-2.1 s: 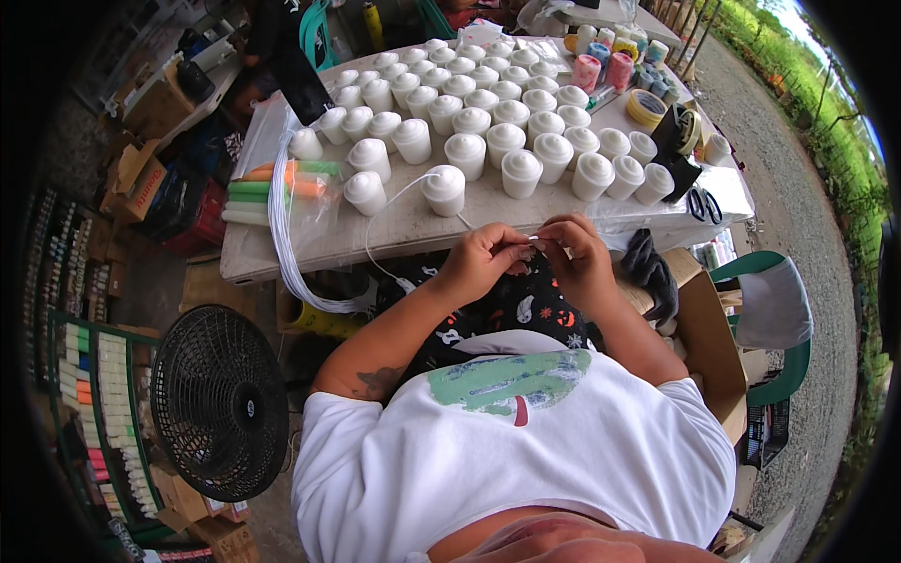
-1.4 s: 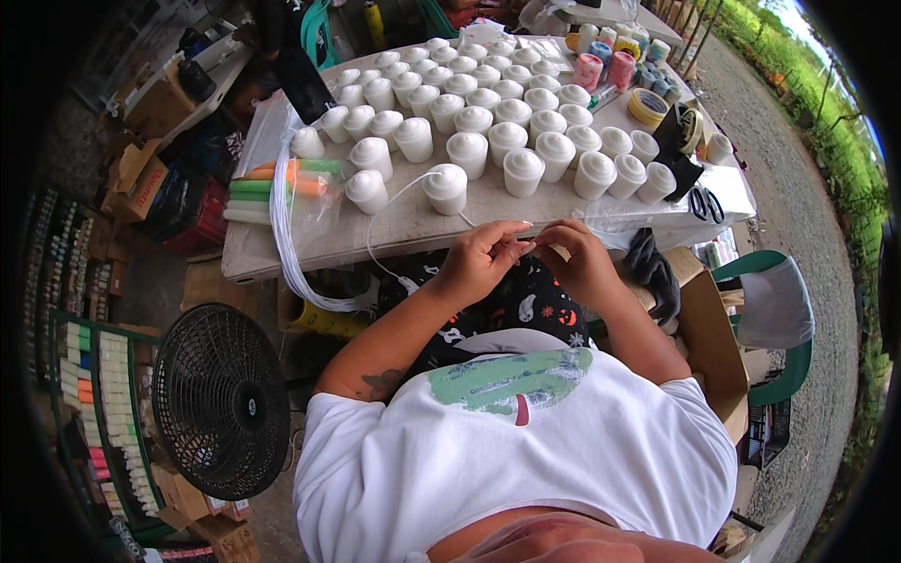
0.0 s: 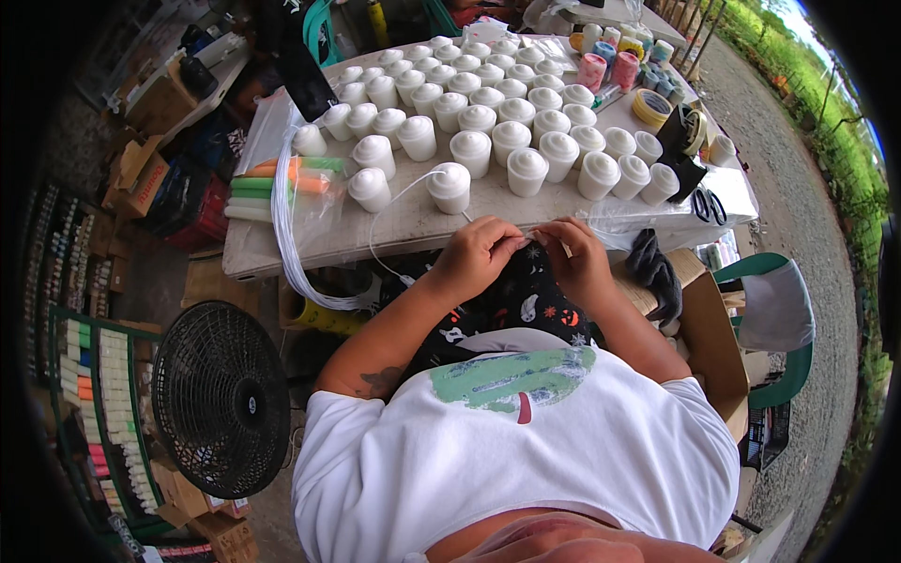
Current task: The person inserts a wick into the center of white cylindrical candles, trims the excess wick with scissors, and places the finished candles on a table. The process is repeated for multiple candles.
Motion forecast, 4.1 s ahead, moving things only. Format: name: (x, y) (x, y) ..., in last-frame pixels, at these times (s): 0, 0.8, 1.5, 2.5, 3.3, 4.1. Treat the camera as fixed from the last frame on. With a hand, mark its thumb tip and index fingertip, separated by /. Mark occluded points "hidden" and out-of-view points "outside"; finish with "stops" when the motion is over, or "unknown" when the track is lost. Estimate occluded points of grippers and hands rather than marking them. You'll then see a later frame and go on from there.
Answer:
white wick string: (528, 236) (508, 228) (507, 227) (500, 223) (510, 229) (509, 229)
left hand: (520, 242)/(515, 237) (502, 225)/(507, 226) (504, 223)/(499, 223) (496, 217)/(485, 220) (511, 223)/(494, 223) (503, 220)/(493, 223)
right hand: (542, 238)/(540, 230) (516, 234)/(510, 238) (514, 239)/(505, 238) (530, 239)/(526, 233) (518, 235)/(510, 236) (524, 242)/(522, 227)

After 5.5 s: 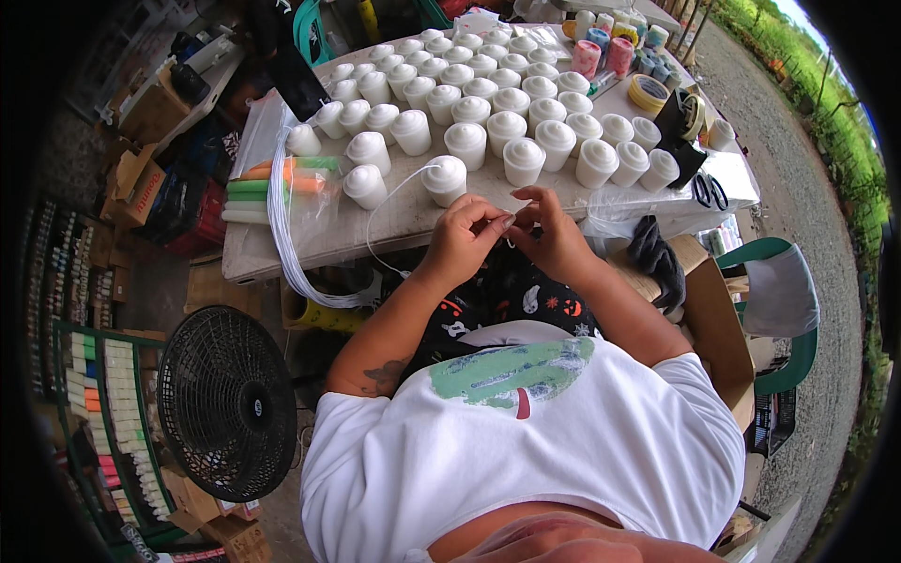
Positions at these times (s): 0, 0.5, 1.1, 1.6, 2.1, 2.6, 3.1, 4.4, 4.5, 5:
right hand: (507, 233)/(515, 196) (515, 219)/(506, 214) (522, 221)/(520, 220) (528, 215)/(527, 210) (515, 215)/(505, 222) (507, 221)/(514, 215) (515, 222)/(508, 221) (512, 228)/(508, 217) (514, 225)/(509, 213) (521, 216)/(511, 204)

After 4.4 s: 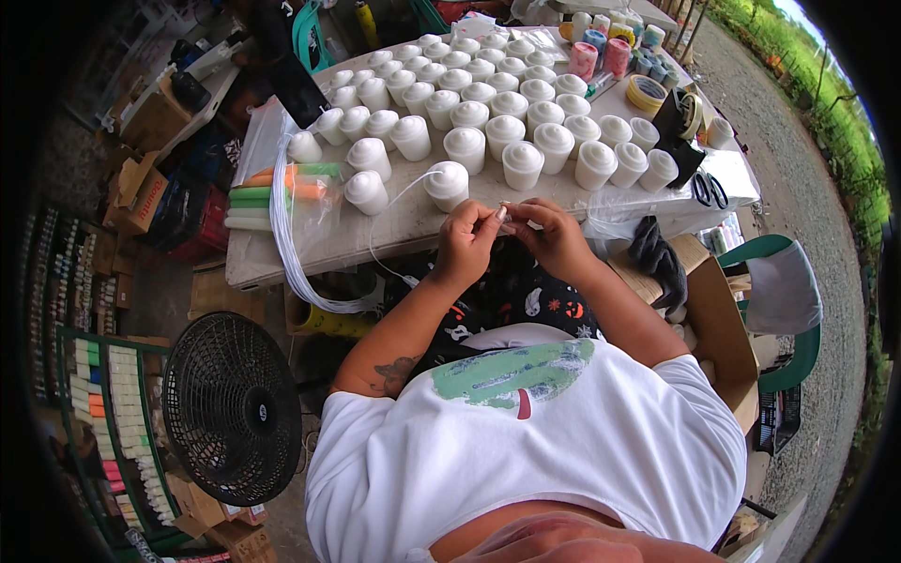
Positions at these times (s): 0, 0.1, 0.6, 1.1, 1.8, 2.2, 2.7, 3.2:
white wick string: (504, 217) (504, 215) (504, 210) (505, 214) (504, 212) (507, 212) (499, 190) (503, 216)
left hand: (501, 215)/(494, 221) (501, 214)/(496, 221) (499, 211)/(500, 207) (500, 216)/(494, 216) (498, 212)/(492, 213) (496, 217)/(491, 208) (460, 205)/(423, 178) (459, 187)/(437, 160)
right hand: (512, 226)/(508, 216) (515, 223)/(509, 212) (521, 215)/(511, 203) (516, 225)/(511, 207) (513, 216)/(508, 210) (516, 218)/(515, 214) (531, 195)/(524, 197) (512, 229)/(524, 173)

